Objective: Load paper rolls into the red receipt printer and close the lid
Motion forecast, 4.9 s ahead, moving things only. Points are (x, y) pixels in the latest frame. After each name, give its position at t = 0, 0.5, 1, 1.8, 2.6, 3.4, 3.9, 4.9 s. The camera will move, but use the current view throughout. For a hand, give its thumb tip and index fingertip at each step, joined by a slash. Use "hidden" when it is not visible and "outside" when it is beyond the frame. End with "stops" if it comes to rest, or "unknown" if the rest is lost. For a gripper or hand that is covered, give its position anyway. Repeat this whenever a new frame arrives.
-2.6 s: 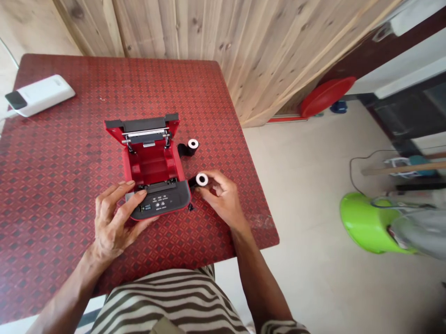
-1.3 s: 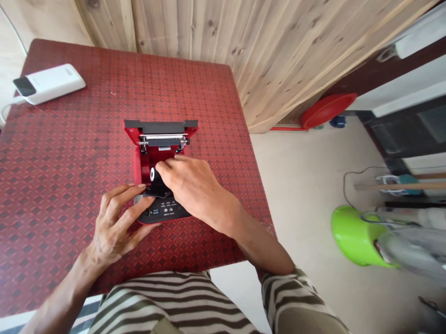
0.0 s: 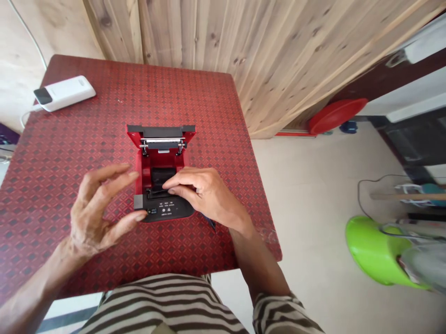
black paper roll with white end: (162, 176) hidden hidden hidden (165, 175) (157, 171) (203, 151) (198, 155)
black paper roll with white end: hidden hidden (202, 192) (202, 192) (202, 192) (202, 192) (202, 192) (198, 182)
hinged lid of red receipt printer: (162, 135) (165, 160) (164, 164) (161, 135) stops
left hand: (145, 209)/(135, 173) (164, 224)/(155, 168) (160, 214)/(161, 186) (148, 216)/(142, 200) stops
right hand: (168, 189)/(161, 192) (177, 204)/(163, 206) (204, 181)/(195, 176) (205, 170)/(201, 169) (208, 168)/(203, 167) (164, 171)/(156, 171) (198, 158)/(204, 150) (194, 191)/(187, 172)

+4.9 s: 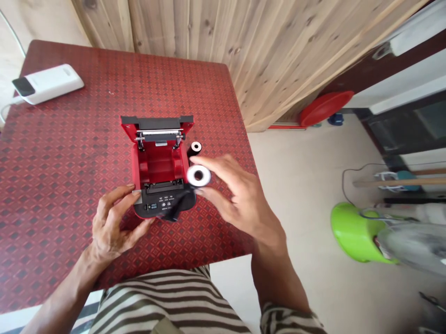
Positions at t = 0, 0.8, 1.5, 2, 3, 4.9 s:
black paper roll with white end: (198, 176) (157, 172) (163, 171) (165, 177) hidden hidden
hinged lid of red receipt printer: (157, 128) (157, 128) (157, 128) (162, 145) (163, 160) (159, 127)
left hand: (151, 213)/(139, 194) (149, 214)/(137, 194) (148, 219)/(136, 195) (149, 196)/(128, 133) (159, 213)/(158, 184) (148, 214)/(141, 203)
right hand: (195, 185)/(187, 166) (162, 164)/(152, 167) (172, 188)/(165, 196) (176, 200)/(165, 196) (177, 204)/(163, 195) unknown

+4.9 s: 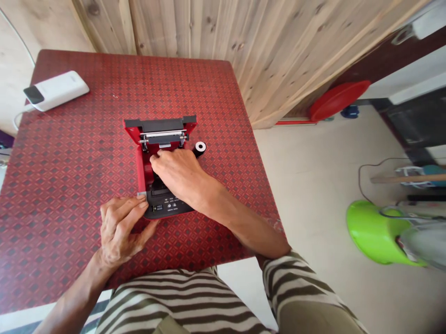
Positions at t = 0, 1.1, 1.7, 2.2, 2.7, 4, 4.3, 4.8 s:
black paper roll with white end: (199, 149) (199, 149) (206, 170) (162, 171) (161, 174) (168, 173) stops
hinged lid of red receipt printer: (161, 129) (161, 129) (161, 129) (161, 129) (161, 129) (167, 144) (166, 160) (166, 159)
left hand: (154, 216)/(146, 205) (155, 213)/(151, 204) (157, 215)/(152, 204) (154, 215)/(151, 205) (155, 216)/(150, 205) (166, 191)/(142, 122) (173, 228)/(159, 181) (168, 211)/(164, 183)

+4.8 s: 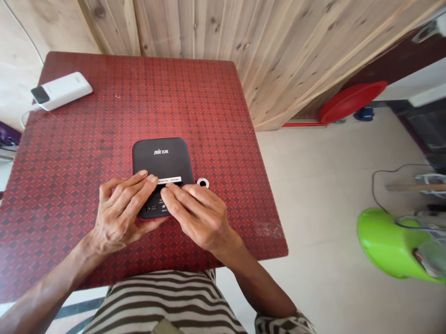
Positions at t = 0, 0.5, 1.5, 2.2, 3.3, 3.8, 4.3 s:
black paper roll with white end: (163, 173) (163, 173) (163, 173) (155, 171) (200, 149) stops
black paper roll with white end: (202, 184) (202, 184) (202, 184) (202, 184) (202, 184) (201, 182) (162, 170)
hinged lid of red receipt printer: (162, 160) (156, 130) stops
left hand: (163, 210)/(158, 183) (148, 215)/(141, 207) (150, 212)/(137, 198) stops
right hand: (173, 203)/(162, 193) (207, 167)/(203, 163) (209, 167)/(204, 163) (157, 165)/(154, 171) (194, 158)/(198, 146) (200, 190)/(199, 179) (170, 176)/(158, 169)

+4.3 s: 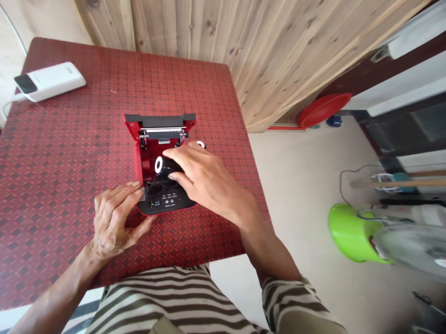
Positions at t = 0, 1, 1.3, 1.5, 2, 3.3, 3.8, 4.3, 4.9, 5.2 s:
black paper roll with white end: (166, 166) (161, 169) (163, 169) (163, 169) (163, 169) (163, 169) (163, 169) (158, 168) (192, 163) (206, 182)
hinged lid of red receipt printer: (161, 126) (161, 126) (161, 126) (164, 140) (164, 156) (160, 125) stops
left hand: (151, 211)/(141, 193) (155, 220)/(140, 192) (154, 161)/(126, 96) (159, 173)/(146, 117) (165, 212)/(164, 176) (151, 209)/(142, 196) (152, 209)/(141, 196) (150, 212)/(142, 202) (150, 212)/(143, 200) (152, 211)/(145, 198)
right hand: (174, 171)/(162, 165) (166, 185)/(158, 186) (168, 185)/(166, 189) (172, 190)/(169, 194) (178, 194)/(170, 197) (195, 174)/(191, 177) (196, 174)/(190, 177) (159, 164)/(155, 166) (187, 174)/(186, 161) (206, 188)/(205, 177)

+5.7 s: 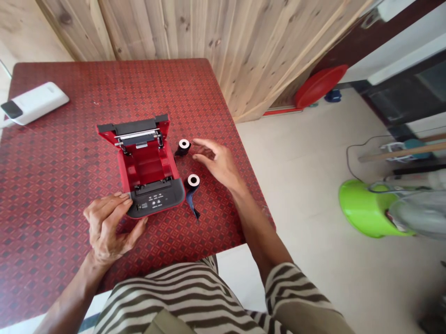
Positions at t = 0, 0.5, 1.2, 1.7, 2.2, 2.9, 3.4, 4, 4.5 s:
black paper roll with white end: (183, 147) (191, 174) (147, 172) (146, 175) hidden hidden hidden hidden (150, 171)
hinged lid of red receipt printer: (135, 131) (135, 131) (135, 131) (135, 131) (144, 149) (146, 161) stops
left hand: (145, 213)/(132, 202) (144, 216)/(129, 202) (143, 217)/(128, 203) (129, 203)/(101, 176) (132, 194)/(123, 149) (154, 213)/(145, 183) (146, 219)/(134, 208) (143, 213)/(132, 203) (144, 213)/(129, 199)
right hand: (193, 158)/(190, 144) (180, 185)/(166, 164) (148, 165)/(147, 171) (147, 195)/(148, 197) (157, 194)/(150, 197) (174, 181)/(165, 176) (192, 159)/(189, 160) (193, 158)/(190, 160) (188, 155)/(184, 155)

